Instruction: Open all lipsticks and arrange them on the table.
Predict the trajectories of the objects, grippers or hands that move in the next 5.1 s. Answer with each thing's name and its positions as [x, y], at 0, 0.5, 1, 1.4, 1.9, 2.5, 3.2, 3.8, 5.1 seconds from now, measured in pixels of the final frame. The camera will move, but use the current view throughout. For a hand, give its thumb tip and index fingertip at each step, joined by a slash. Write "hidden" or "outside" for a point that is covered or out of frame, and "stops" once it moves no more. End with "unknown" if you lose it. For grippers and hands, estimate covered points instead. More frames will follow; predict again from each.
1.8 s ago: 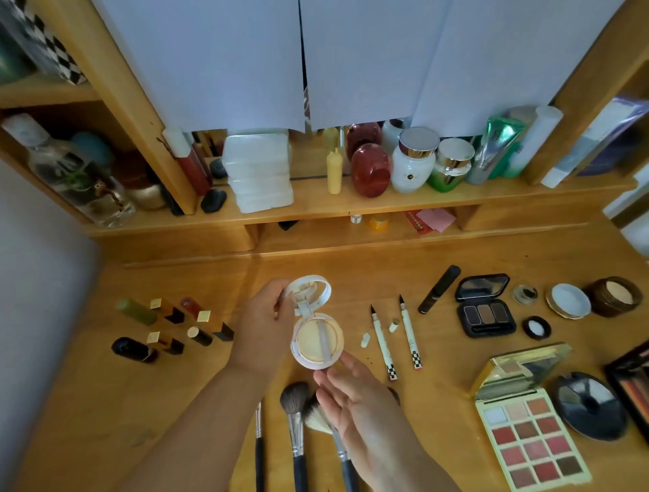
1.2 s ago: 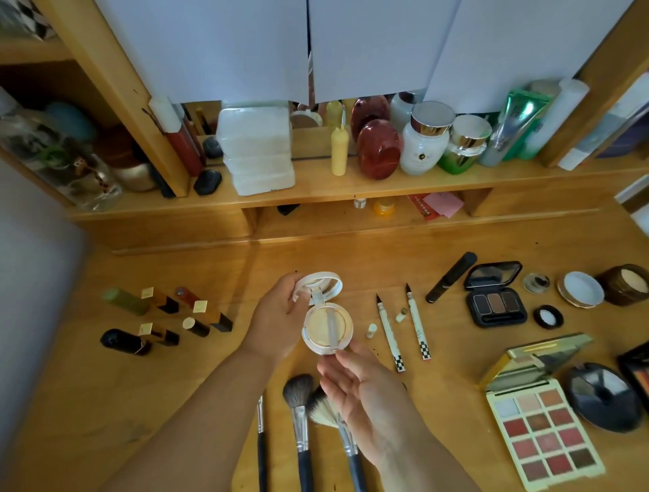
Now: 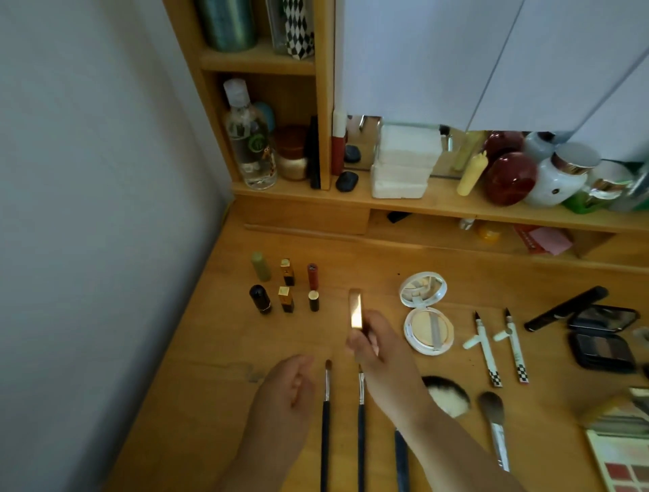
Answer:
slim square gold lipstick: [356, 309] [489, 405] hidden outside outside [576, 400] [382, 295] [386, 287] [391, 287]
square black lipstick cap: [362, 336] [518, 475] outside outside outside [580, 416] [478, 410] [451, 391] [390, 317]
left hand: [313, 368]/[320, 350] [485, 394]/[519, 411] unknown
right hand: [351, 330]/[345, 335] [516, 437]/[490, 483] unknown

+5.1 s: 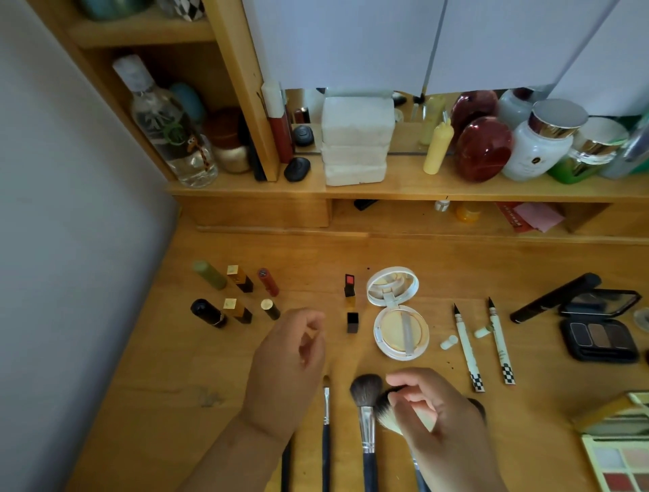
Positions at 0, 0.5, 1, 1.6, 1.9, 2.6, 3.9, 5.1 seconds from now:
round black and gold lipstick: [274, 313] [305, 341] [367, 398] hidden hidden [462, 479] [327, 295] [327, 295]
small round black lipstick cap: [268, 306] [291, 334] [339, 392] hidden hidden outside [298, 331] [330, 322]
left hand: [325, 332]/[329, 316] [264, 310]/[284, 289] [338, 417]/[361, 393] unknown
right hand: [389, 402]/[381, 392] [367, 423]/[357, 397] [374, 426]/[342, 438] unknown

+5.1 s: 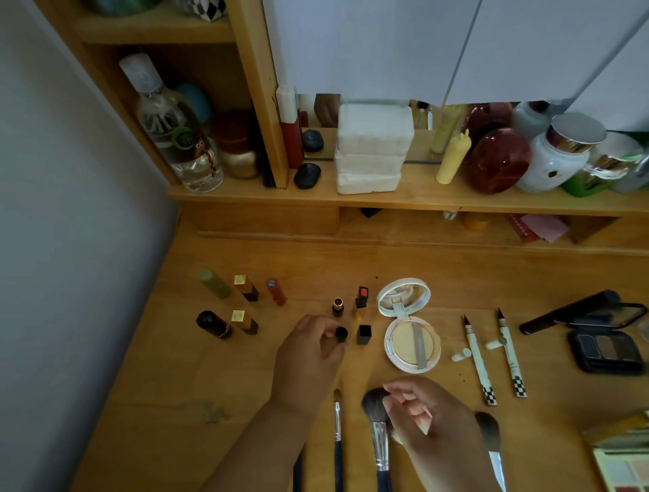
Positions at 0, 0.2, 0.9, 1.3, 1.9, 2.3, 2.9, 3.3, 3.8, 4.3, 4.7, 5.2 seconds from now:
red lipstick tube: [276, 291] [276, 291] [284, 306] [366, 379] [433, 412] [403, 373] [376, 406] [323, 371] [315, 291] [317, 297] stops
gold lipstick with black sleeve: [241, 319] [241, 319] [241, 319] [241, 319] [241, 319] [241, 319] [241, 319] [241, 319] [241, 319] [265, 332] [288, 344] [322, 363]
square black lipstick cap: [250, 328] [250, 328] [250, 328] [250, 328] [250, 328] [250, 328] [250, 328] hidden hidden hidden hidden [345, 390]
left hand: [347, 344]/[347, 325] [330, 346]/[334, 327] [282, 289]/[292, 282] [362, 375]/[385, 385] [404, 416]/[417, 485] [377, 404]/[372, 330] [366, 384]/[358, 380] [333, 391]/[324, 340] [321, 298]/[318, 259] [302, 315]/[306, 276] [250, 317]/[263, 299] [315, 351]/[328, 326]
right hand: [381, 407]/[379, 399] [379, 411]/[377, 403] [383, 388]/[382, 380] [405, 418]/[365, 431] [447, 474]/[423, 396] [423, 419]/[388, 431] [377, 445]/[353, 427] [342, 429]/[333, 403] [401, 418]/[396, 398] [388, 406]/[383, 391] [323, 407]/[319, 393] [307, 398]/[309, 416]

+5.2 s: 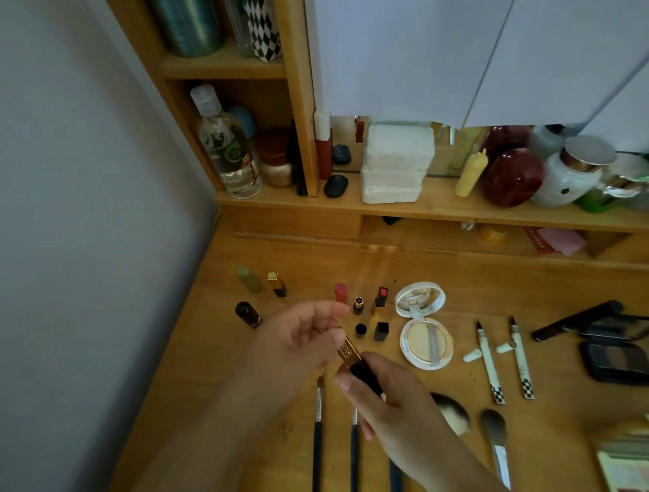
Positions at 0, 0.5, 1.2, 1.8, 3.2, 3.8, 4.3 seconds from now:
gold lipstick with black sleeve: [347, 350] [307, 315] [406, 373] [370, 386] [340, 327] stops
square black lipstick cap: [365, 377] [425, 410] [460, 412] [409, 413] [360, 371] [339, 351] [339, 352]
left hand: [343, 337]/[355, 316] [296, 300]/[321, 302] [406, 396]/[399, 385] [375, 395]/[380, 381] [362, 394]/[366, 370] [342, 358]/[348, 340] [254, 324]/[220, 297]
right hand: [334, 377]/[335, 392] [410, 405]/[401, 433] [415, 404]/[398, 373] [364, 401]/[354, 386] [357, 390]/[360, 364] [370, 393]/[373, 378] [343, 400]/[341, 396]

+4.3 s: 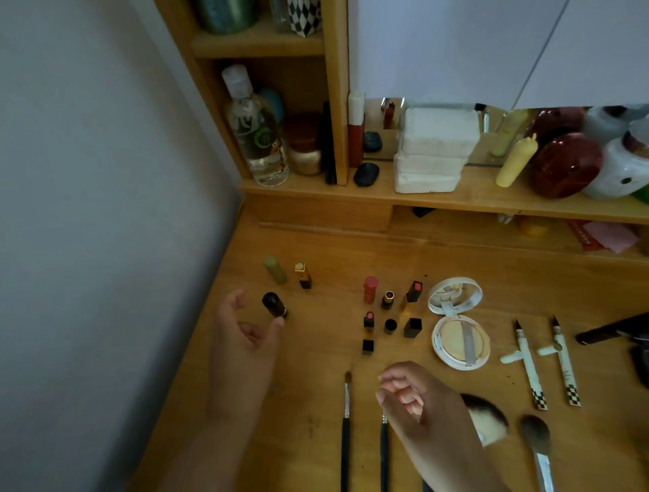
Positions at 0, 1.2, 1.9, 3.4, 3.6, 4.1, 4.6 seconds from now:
rose gold lipstick: [283, 313] [419, 395] [408, 390] [335, 300] [342, 309] stops
large rounded black lipstick cap: [274, 303] [336, 373] [311, 349] [333, 347] stops
left hand: [281, 315]/[247, 286] [339, 380]/[341, 351] [328, 354]/[332, 326] [340, 309]/[347, 294] [345, 315]/[353, 304] [339, 322]/[345, 300] [302, 269]/[313, 248]
right hand: [374, 397]/[373, 393] [398, 425]/[402, 400] [393, 409]/[393, 394] [387, 399]/[397, 363] [392, 402]/[400, 366] [384, 399]/[395, 364] [393, 395]/[401, 362]

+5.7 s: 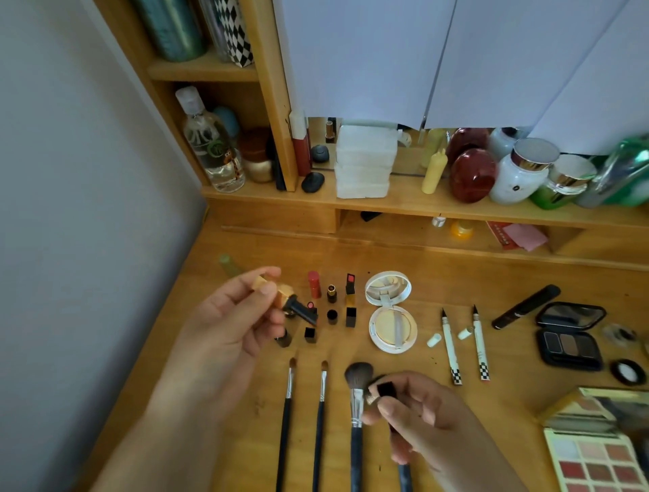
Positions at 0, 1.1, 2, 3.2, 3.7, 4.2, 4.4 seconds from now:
gold lipstick with black sleeve: [287, 300] [347, 395] [329, 330] stops
square black lipstick cap: [385, 394] [382, 388] [382, 374] [350, 341] stops
olive green lipstick tube: [229, 266] [229, 266] [229, 266] [229, 266] [229, 272] [304, 366] [338, 382]
left hand: [267, 295]/[281, 276] [345, 389]/[353, 378] [329, 333]/[332, 322] [271, 353]/[274, 334] [233, 273]/[232, 259] [307, 361]/[305, 342] [335, 371]/[342, 357]
right hand: [368, 409]/[366, 404] [343, 385]/[336, 404] [375, 382]/[375, 358] [350, 348]/[346, 323] [342, 382]/[340, 376] [320, 376]/[310, 383] [341, 394]/[335, 411]

